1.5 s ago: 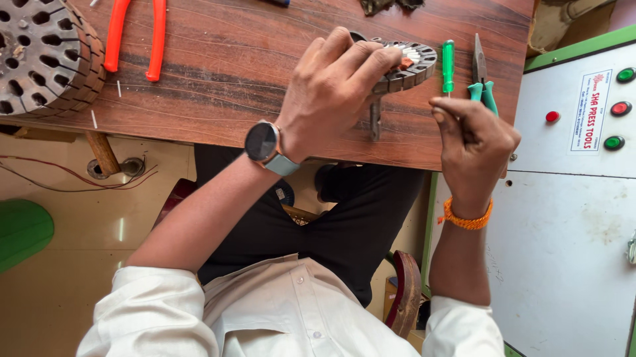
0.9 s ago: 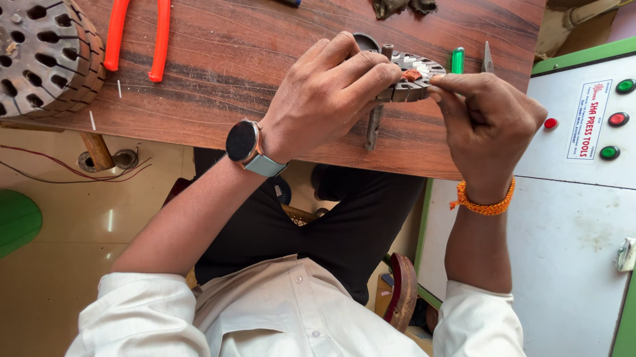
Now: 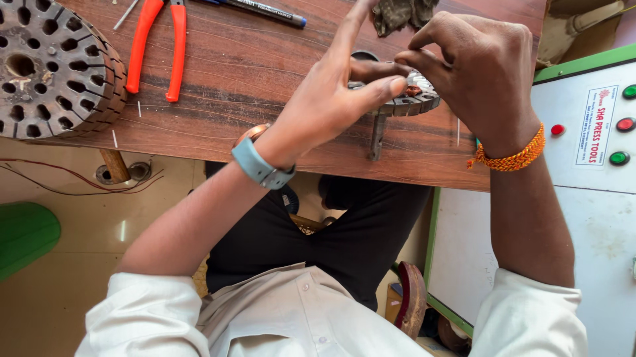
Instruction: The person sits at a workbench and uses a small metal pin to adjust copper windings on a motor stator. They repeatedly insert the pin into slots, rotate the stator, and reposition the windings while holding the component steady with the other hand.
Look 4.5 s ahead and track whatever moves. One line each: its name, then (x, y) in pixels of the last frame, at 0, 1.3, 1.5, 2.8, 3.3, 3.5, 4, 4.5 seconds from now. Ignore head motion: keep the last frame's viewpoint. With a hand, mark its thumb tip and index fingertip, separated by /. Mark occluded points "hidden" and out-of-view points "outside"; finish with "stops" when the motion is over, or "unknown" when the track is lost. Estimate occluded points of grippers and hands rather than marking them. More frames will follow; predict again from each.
slotted motor stator with shaft and copper windings: (396, 93) (369, 93) (366, 92) (340, 110) (322, 104) (329, 100) (336, 100) (337, 99)
left hand: (398, 87)/outside (344, 115)/(358, 79) (340, 110)/(352, 81) (327, 68)/outside (315, 78)/outside (303, 88)/(324, 34) (303, 86)/(329, 55) (301, 87)/(322, 63)
right hand: (403, 51)/(428, 46) (394, 143)/(391, 134) (399, 130)/(406, 123) (340, 56)/(364, 52) (353, 63)/(371, 64) (344, 124)/(352, 111) (308, 149)/(312, 137) (301, 145)/(307, 142)

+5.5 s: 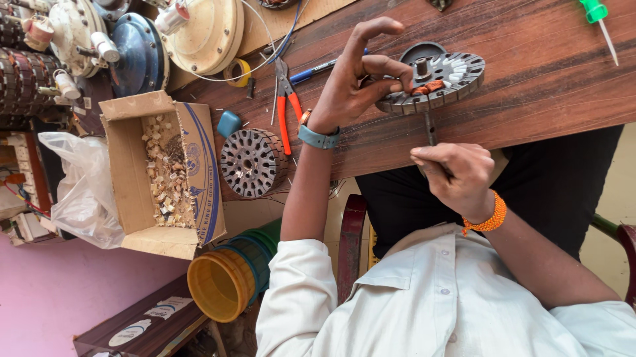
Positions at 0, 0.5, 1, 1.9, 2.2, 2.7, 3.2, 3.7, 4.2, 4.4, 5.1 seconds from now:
slotted motor stator with shaft and copper windings: (430, 84) (435, 88) (443, 82) (420, 92) (421, 96) (435, 87) (436, 85) (433, 85) (439, 85) (438, 85) (430, 89)
thin metal wire pin: hidden hidden hidden (420, 78) (416, 91) (410, 112) (417, 114) hidden hidden hidden hidden
left hand: (400, 86)/(396, 30) (428, 113)/(410, 66) (424, 109)/(419, 84) (411, 81)/(371, 15) (405, 89)/(384, 13) (410, 89)/(413, 38) (407, 86)/(414, 64) (407, 100)/(408, 61) (419, 110)/(422, 83) (421, 109)/(415, 84) (430, 115)/(405, 79)
right hand: (415, 154)/(419, 153) (473, 134)/(467, 128) (451, 101)/(452, 98) (416, 52)/(438, 41) (423, 90)/(437, 78) (417, 128)/(421, 119) (425, 126)/(431, 122) (438, 139)/(431, 135) (463, 114)/(466, 110) (442, 100)/(448, 95) (420, 52)/(442, 42)

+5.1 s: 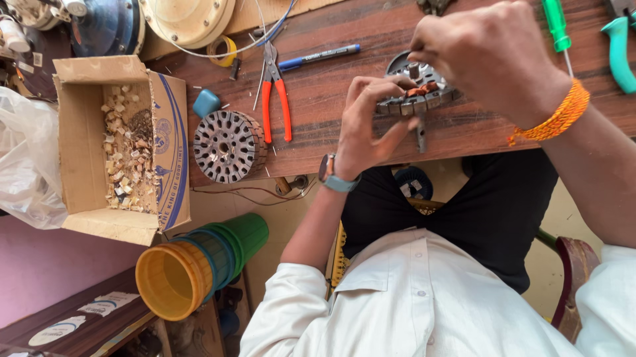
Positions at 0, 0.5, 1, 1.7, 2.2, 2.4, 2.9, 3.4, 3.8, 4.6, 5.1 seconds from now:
slotted motor stator with shaft and copper windings: (417, 91) (421, 93) (428, 88) (430, 86) (433, 85) (432, 85) (433, 86) (436, 84) stops
thin metal wire pin: hidden (416, 77) (416, 109) (418, 107) (419, 105) (420, 101) hidden hidden hidden (432, 84) (433, 87)
left hand: (413, 118)/(395, 78) (406, 90)/(392, 12) (411, 90)/(395, 20) (415, 85)/(408, 26) (421, 86)/(411, 22) (418, 83)/(409, 23) (423, 109)/(420, 68) (422, 111)/(414, 85) (424, 112)/(418, 90) (427, 80)/(413, 12) (432, 78)/(429, 33)
right hand: (412, 54)/(433, 47) (414, 92)/(434, 83) (428, 118)/(422, 121) (453, 91)/(453, 89) (425, 125)/(426, 121) (424, 125)/(422, 121) (462, 133)/(462, 127) (458, 89)/(458, 91) (461, 43)/(466, 43) (442, 87)/(447, 78) (447, 107)/(445, 94)

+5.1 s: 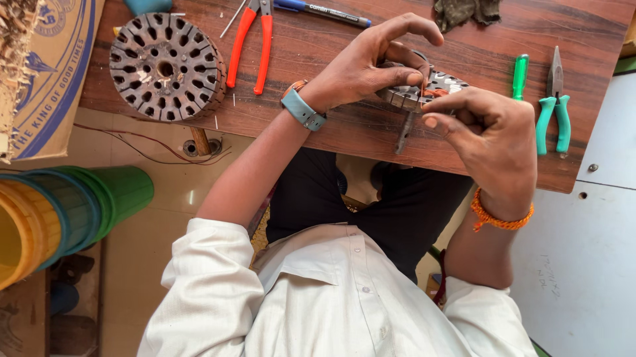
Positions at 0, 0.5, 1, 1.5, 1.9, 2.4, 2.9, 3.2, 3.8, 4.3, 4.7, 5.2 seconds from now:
slotted motor stator with shaft and copper windings: (422, 92) (429, 90) (429, 92) (429, 93) (422, 91) (427, 94) (429, 94) (429, 95) (430, 92) (432, 94) stops
thin metal wire pin: (422, 93) (423, 98) hidden hidden hidden hidden (431, 106) (438, 112) (426, 109) hidden hidden hidden
left hand: (420, 84)/(433, 40) (422, 84)/(432, 52) (417, 126)/(432, 64) (406, 107)/(424, 83) (408, 108)/(424, 81) (426, 103)/(406, 13) (420, 87)/(416, 3) (423, 85)/(424, 1) (434, 79)/outside (425, 105)/(448, 53) (413, 113)/(431, 85) (415, 113)/(428, 88)
right hand: (428, 116)/(431, 104) (425, 117)/(429, 108) (426, 135)/(425, 134) (460, 117)/(468, 119) (454, 90)/(463, 91) (433, 61)/(461, 59) (442, 113)/(449, 113) (444, 125)/(450, 124) (427, 128)/(434, 127) (407, 142)/(410, 142) (451, 143)/(455, 141) (465, 95)/(469, 97)

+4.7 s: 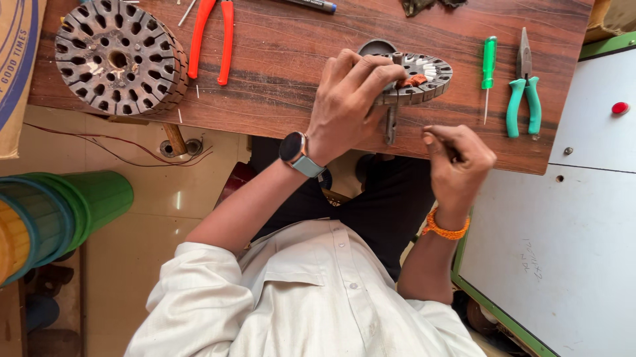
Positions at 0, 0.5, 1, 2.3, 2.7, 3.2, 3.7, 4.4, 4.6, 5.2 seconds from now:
left hand: (386, 100)/(401, 69) (388, 99)/(398, 72) (395, 107)/(401, 76) (407, 75)/(413, 38) (405, 77)/(407, 48) (408, 109)/(424, 59) (394, 104)/(410, 72) (416, 88)/(382, 12) (417, 65)/outside (406, 76)/outside
right hand: (426, 130)/(430, 127) (435, 78)/(439, 79) (417, 36)/(429, 29) (414, 101)/(420, 94) (413, 102)/(423, 99) (401, 129)/(401, 126) (443, 92)/(451, 97) (415, 40)/(427, 35) (418, 36)/(431, 31) (433, 83)/(440, 83)

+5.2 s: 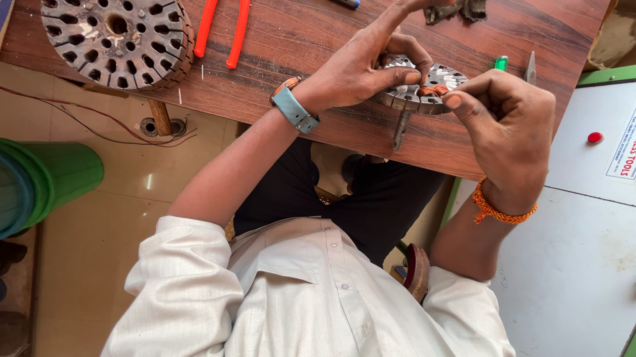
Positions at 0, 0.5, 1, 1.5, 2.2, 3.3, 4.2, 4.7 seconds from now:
thin metal wire pin: hidden (425, 106) hidden hidden hidden (422, 104) (409, 105) hidden
left hand: (417, 83)/outside (424, 85)/(445, 19) (416, 113)/(439, 69) (400, 107)/(414, 75) (412, 118)/(420, 82) (416, 86)/(437, 23) (422, 86)/(431, 62) (411, 111)/(427, 73)
right hand: (446, 93)/(452, 95) (422, 122)/(430, 121) (419, 146)/(422, 145) (464, 101)/(469, 111) (442, 34)/(442, 33) (422, 123)/(434, 124) (399, 137)/(401, 138) (438, 149)/(442, 144)

